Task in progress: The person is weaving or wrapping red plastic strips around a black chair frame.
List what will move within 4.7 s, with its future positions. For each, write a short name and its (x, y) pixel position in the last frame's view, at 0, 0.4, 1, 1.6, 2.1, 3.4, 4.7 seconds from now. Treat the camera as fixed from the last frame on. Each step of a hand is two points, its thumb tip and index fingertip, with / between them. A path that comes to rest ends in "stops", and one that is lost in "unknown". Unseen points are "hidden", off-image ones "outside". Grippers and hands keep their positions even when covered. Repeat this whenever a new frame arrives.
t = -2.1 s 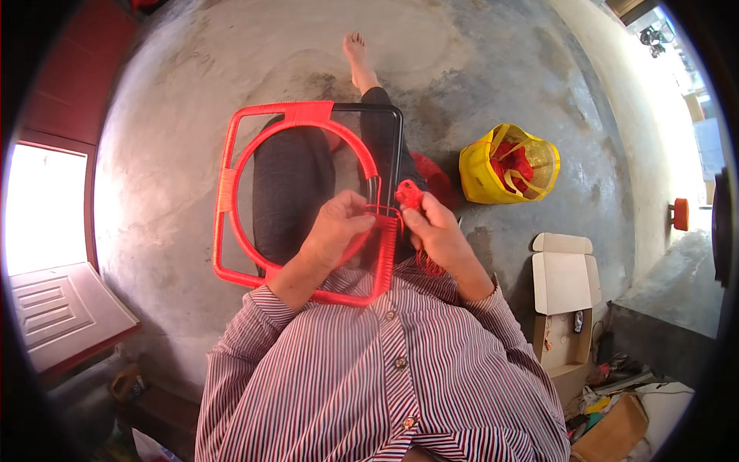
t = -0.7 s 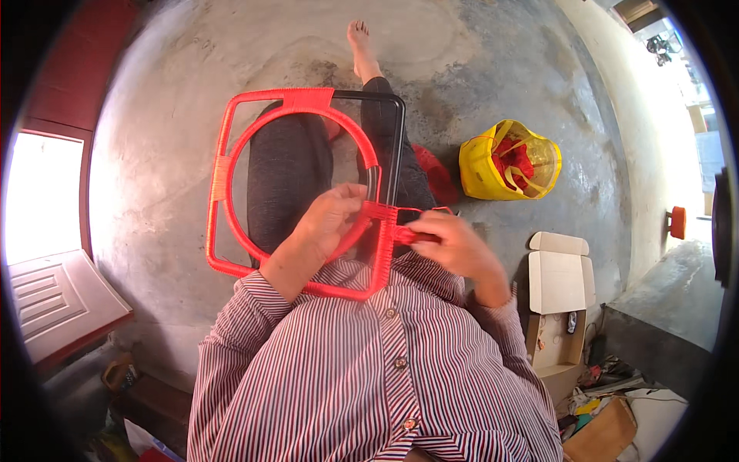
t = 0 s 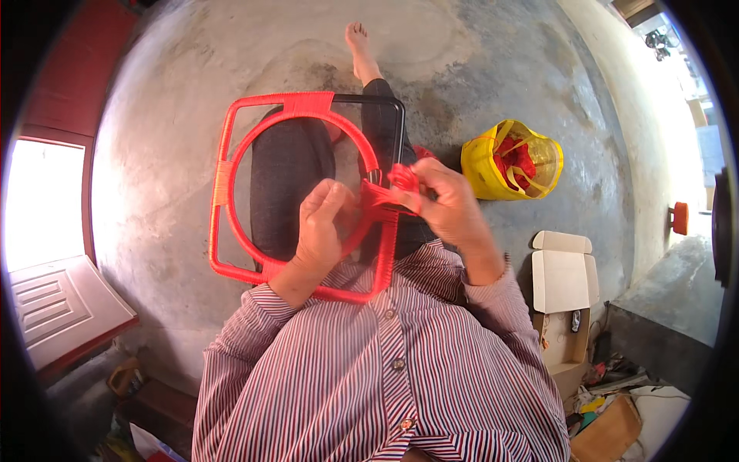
bundle of red plastic strip: (396, 187) (559, 199) (477, 207) (437, 165) (379, 181) (416, 202) (364, 191)
left hand: (336, 184)/(347, 197) (351, 170)/(373, 167) (358, 195)/(368, 197) (351, 190)/(360, 193) (355, 204)/(359, 194) (371, 209)/(372, 205) (350, 184)/(357, 194)
right hand: (399, 201)/(405, 188) (573, 188)/(563, 185) (466, 206)/(469, 215) (442, 182)/(442, 174) (399, 210)/(404, 201) (417, 212)/(418, 204) (374, 195)/(377, 178)

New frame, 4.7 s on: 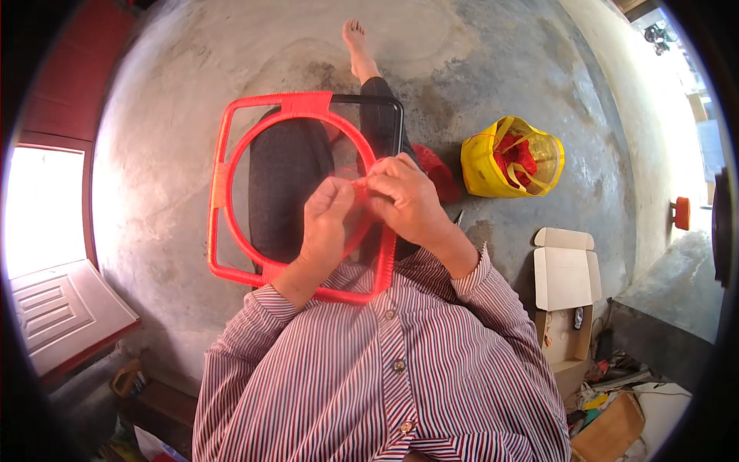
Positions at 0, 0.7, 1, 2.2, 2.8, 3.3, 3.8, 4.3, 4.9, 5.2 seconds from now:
bundle of red plastic strip: (363, 192) (447, 182) (429, 181) (400, 210) (403, 207) (401, 196) (402, 194) (434, 168) (378, 174) (378, 178)
left hand: (348, 185)/(356, 195) (354, 196)/(379, 185) (357, 198)/(371, 200) (351, 216)/(358, 213) (353, 214)/(351, 217) (349, 214)/(357, 215) (355, 220)/(374, 210) (354, 206)/(362, 210) (349, 199)/(349, 184) (356, 209)/(360, 200)
right hand: (373, 195)/(375, 178) (448, 187)/(436, 179) (417, 199)/(414, 207) (384, 227)/(389, 232) (388, 221)/(396, 229) (384, 212)/(393, 219) (386, 208)/(393, 215) (428, 176)/(423, 182) (396, 162)/(409, 142) (381, 212)/(376, 193)

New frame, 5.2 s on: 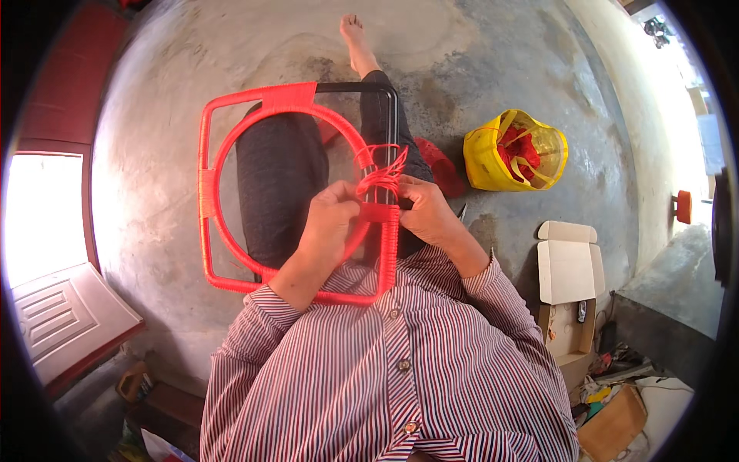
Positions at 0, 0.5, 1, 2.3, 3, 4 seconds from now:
bundle of red plastic strip: (380, 176) (359, 161) (530, 230) (412, 240) (364, 203) (438, 208)
left hand: (359, 208)/(363, 199) (355, 196)/(360, 182) (356, 200)/(367, 189) (326, 175)/(351, 185) (343, 192)/(355, 204) (346, 194)/(362, 193)
right hand: (383, 210)/(379, 191) (393, 203)/(391, 188) (579, 210)/(573, 204) (431, 234)/(413, 236) (383, 214)/(381, 196) (428, 210)/(430, 221)

